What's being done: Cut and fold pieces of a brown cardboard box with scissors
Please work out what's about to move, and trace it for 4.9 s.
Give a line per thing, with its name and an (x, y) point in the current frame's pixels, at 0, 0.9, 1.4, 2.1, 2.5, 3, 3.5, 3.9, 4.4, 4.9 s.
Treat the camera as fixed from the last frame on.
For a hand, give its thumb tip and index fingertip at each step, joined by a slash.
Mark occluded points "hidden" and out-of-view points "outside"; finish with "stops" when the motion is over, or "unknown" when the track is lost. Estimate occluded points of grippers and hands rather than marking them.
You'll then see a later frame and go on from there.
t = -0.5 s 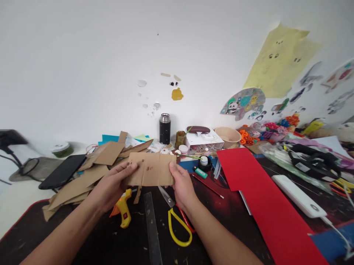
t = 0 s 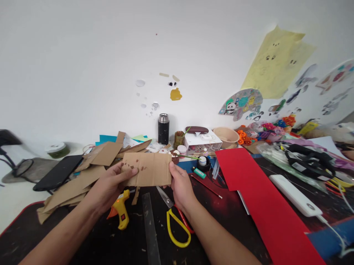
left hand: (140, 170)/(137, 164) (144, 178)/(144, 172) (144, 178)/(143, 169) (144, 177)/(141, 170) (145, 178)/(141, 167) (146, 178)/(142, 167) (146, 176)/(143, 165) (147, 178)/(144, 167) (146, 179)/(142, 168) (149, 181)/(146, 169)

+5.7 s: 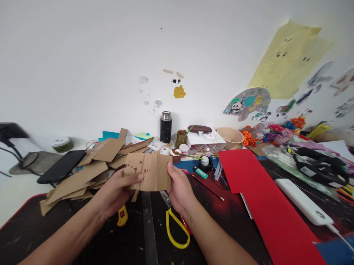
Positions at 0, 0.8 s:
left hand: (149, 180)/(147, 167) (146, 172)/(145, 169)

